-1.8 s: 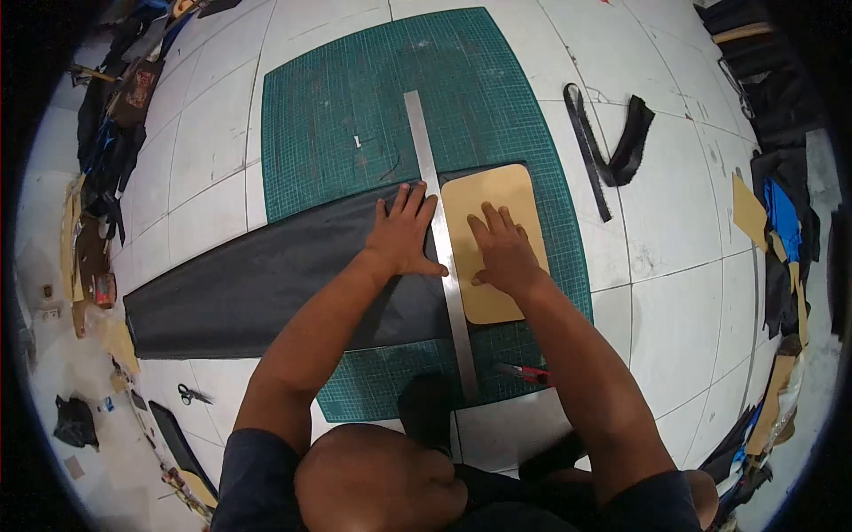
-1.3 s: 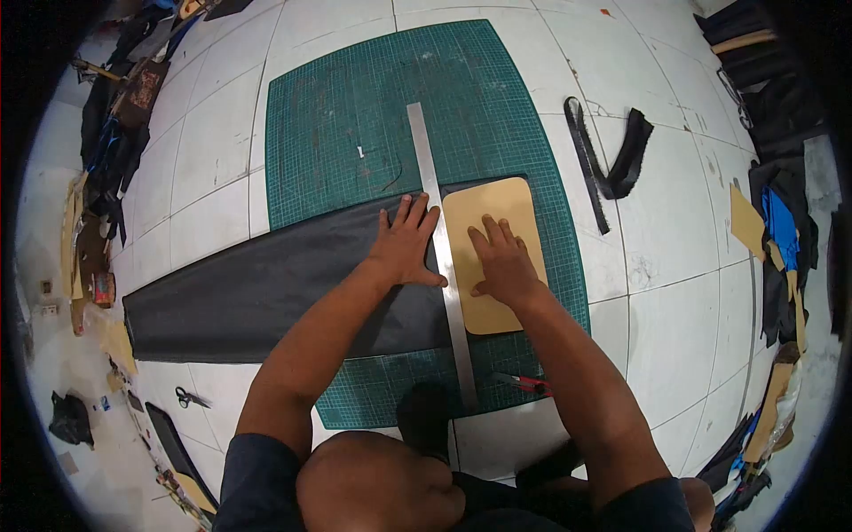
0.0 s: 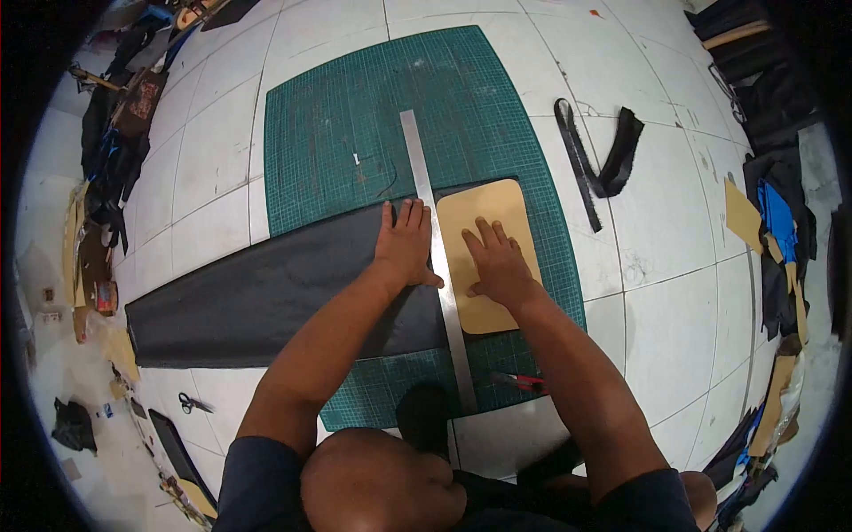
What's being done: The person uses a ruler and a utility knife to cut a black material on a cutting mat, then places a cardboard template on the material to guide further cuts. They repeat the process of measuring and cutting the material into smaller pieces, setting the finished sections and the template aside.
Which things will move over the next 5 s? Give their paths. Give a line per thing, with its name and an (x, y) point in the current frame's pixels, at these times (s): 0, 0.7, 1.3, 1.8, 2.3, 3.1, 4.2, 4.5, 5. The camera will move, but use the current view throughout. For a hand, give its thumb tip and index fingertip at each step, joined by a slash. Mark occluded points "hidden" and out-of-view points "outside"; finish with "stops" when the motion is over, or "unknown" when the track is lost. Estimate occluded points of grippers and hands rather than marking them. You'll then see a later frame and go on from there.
red utility knife: (522, 382) (522, 382) (521, 383) (502, 281) (445, 222) (440, 216) (489, 388) (467, 260) (477, 183)
rounded tan cardboard template: (489, 257) (609, 278) stops
right hand: (474, 293)/(468, 232) (619, 320)/(627, 288) (538, 397)/(541, 381) (493, 313)/(509, 293) (437, 248)/(450, 240) (438, 243)/(449, 235) (489, 412)/(498, 402) (458, 294)/(473, 279) (494, 201)/(492, 182)

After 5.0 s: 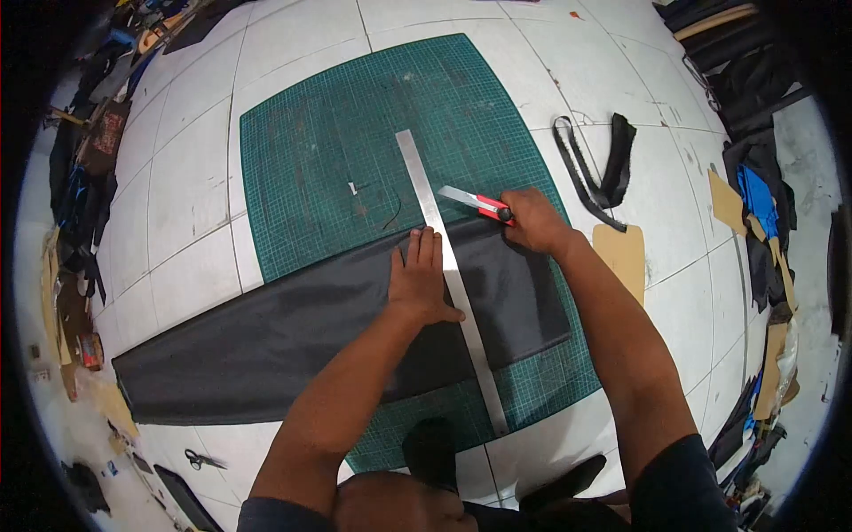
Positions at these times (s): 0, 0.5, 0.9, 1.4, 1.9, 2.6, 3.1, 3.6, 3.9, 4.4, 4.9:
long steel ruler: (454, 279) (454, 279) (454, 279) (454, 279) (454, 279) (454, 279) (454, 279) (454, 279) (454, 279) (447, 278) (408, 308)
red utility knife: (485, 205) (502, 184) (451, 252) (455, 251) (510, 411) (575, 340) (600, 333) (690, 408) (689, 410) (492, 380) (484, 385)
small folded black material piece: hidden hidden hidden hidden hidden (501, 285) (517, 287) (660, 355) (662, 355) (669, 360) (669, 360)
left hand: (460, 320)/(433, 234) (459, 321)/(432, 238) (447, 294)/(432, 234) (454, 312)/(433, 232) (456, 319)/(434, 234) (461, 322)/(436, 234) (458, 319)/(435, 233) (455, 319)/(436, 234) (463, 317)/(445, 235) (465, 291)/(447, 233) (420, 280)/(418, 232)
right hand: (509, 226)/(506, 206) (494, 226)/(517, 211) (448, 289)/(463, 276) (458, 286)/(470, 277) (517, 436)/(523, 422) (537, 333)/(558, 344) (567, 334)/(587, 335) (672, 396)/(679, 397) (672, 398)/(678, 405) (483, 403)/(503, 394) (466, 405)/(483, 393)

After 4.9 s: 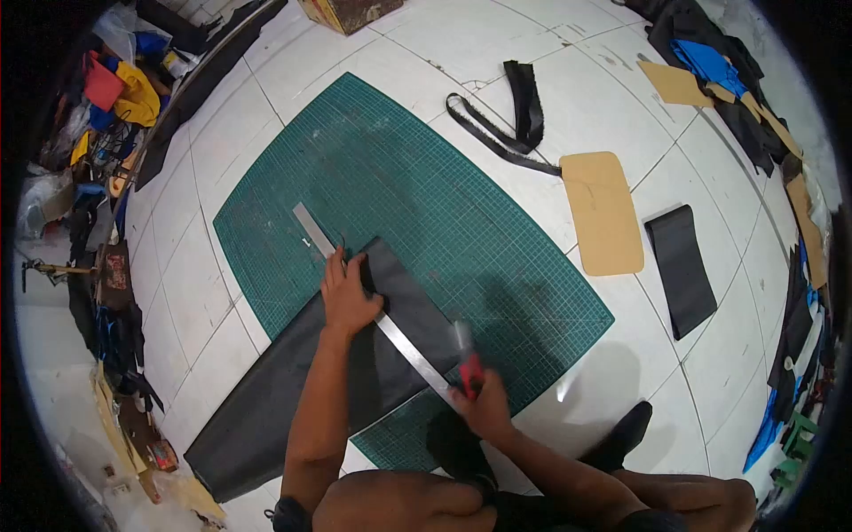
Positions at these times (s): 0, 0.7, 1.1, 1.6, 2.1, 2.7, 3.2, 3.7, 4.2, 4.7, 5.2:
long steel ruler: (381, 321) (378, 317) (376, 315) (383, 319) (432, 271) (455, 226) (423, 266) (434, 281) (432, 274) stops
red utility knife: (469, 366) (499, 333) (493, 327) (487, 317) (535, 260) (537, 292) (511, 339) (591, 317) (600, 323) stops
rounded tan cardboard template: (602, 213) (602, 213) (602, 213) (602, 213) (602, 213) (602, 213) (602, 213) (602, 213) (602, 218) (667, 281) (632, 116)
long black material sheet: (296, 379) (350, 366) (345, 368) (342, 371) (368, 332) (388, 319) stops
left hand: (375, 293)/(357, 255) (370, 258)/(362, 246) (369, 257)/(362, 246) (367, 257)/(361, 251) (415, 204)/(409, 201) (405, 226)/(382, 201) (392, 246)/(371, 224) (403, 250)/(379, 225) (411, 254)/(382, 224) (421, 258)/(388, 226) (427, 267)/(385, 227)
right hand: (456, 390)/(471, 374) (452, 350)/(474, 345) (450, 351)/(474, 347) (450, 348)/(471, 344) (506, 297)/(526, 285) (527, 321)/(547, 301) (505, 369)/(516, 354) (579, 341)/(599, 329) (624, 263)/(650, 266) (719, 285)/(717, 284) (686, 245)/(674, 212)

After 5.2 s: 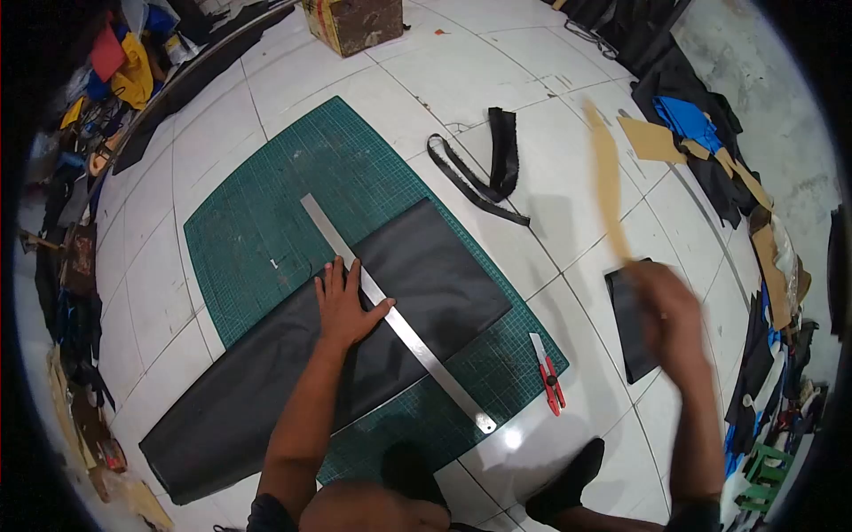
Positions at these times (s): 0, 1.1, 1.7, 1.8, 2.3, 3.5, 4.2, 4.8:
rounded tan cardboard template: (606, 180) (436, 272) stops
small folded black material piece: (630, 323) (630, 323) (639, 289) (639, 315) stops
left hand: (391, 303)/(354, 260) (387, 239)/(378, 236) (658, 274)/(663, 259) (620, 242)/(619, 228) (220, 418)/(216, 415) (428, 327)/(390, 297) (433, 314)/(395, 261) (427, 312)/(394, 257)
right hand: (643, 302)/(634, 273) (646, 371)/(646, 353) (633, 365)/(634, 361) (636, 368)/(636, 366) (656, 385)/(654, 385) (665, 253)/(664, 241) (504, 306)/(514, 293) (495, 305)/(503, 290)

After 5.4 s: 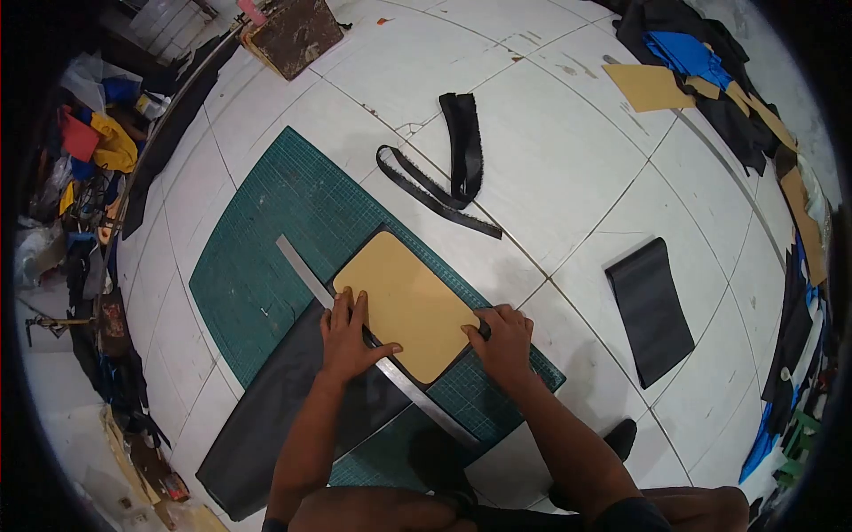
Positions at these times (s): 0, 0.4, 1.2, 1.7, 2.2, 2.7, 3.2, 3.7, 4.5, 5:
long steel ruler: (379, 359) (379, 359) (379, 359) (379, 359) (357, 334) (366, 331) (364, 328) (366, 330) stops
right hand: (468, 330)/(478, 315) (468, 331)/(478, 316) (468, 332)/(478, 314) (412, 329)/(392, 286) (413, 334)/(371, 285) stops

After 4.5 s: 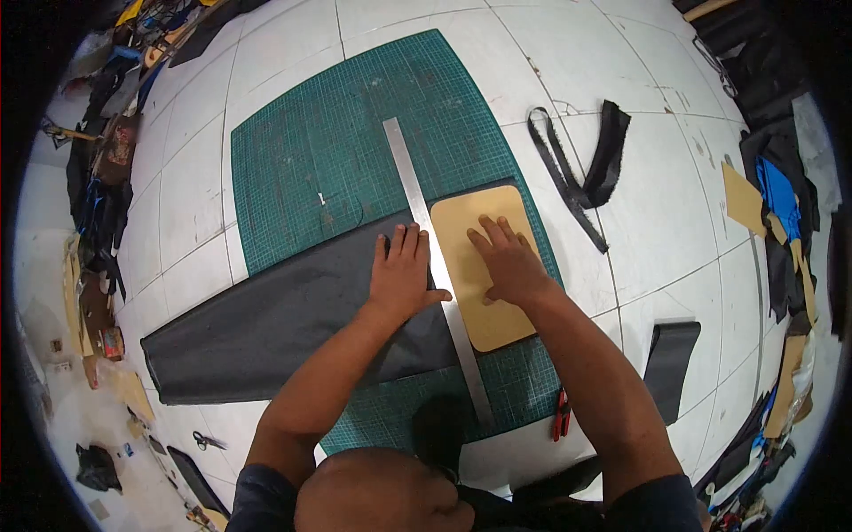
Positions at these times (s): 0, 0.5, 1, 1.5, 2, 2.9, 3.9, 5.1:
red utility knife: (560, 414) (560, 414) (560, 414) (560, 414) (560, 414) (439, 225) (443, 258) (435, 225)
rounded tan cardboard template: (487, 267) (487, 267) (487, 267) (491, 268) (532, 245) stops
left hand: (445, 298)/(421, 232) (444, 313)/(420, 234) stops
right hand: (489, 301)/(474, 232) (489, 301)/(473, 231) (489, 302)/(474, 233) (491, 302)/(473, 233) (550, 385)/(578, 367) (437, 255)/(454, 239) (442, 289)/(456, 276) (438, 260)/(453, 249)

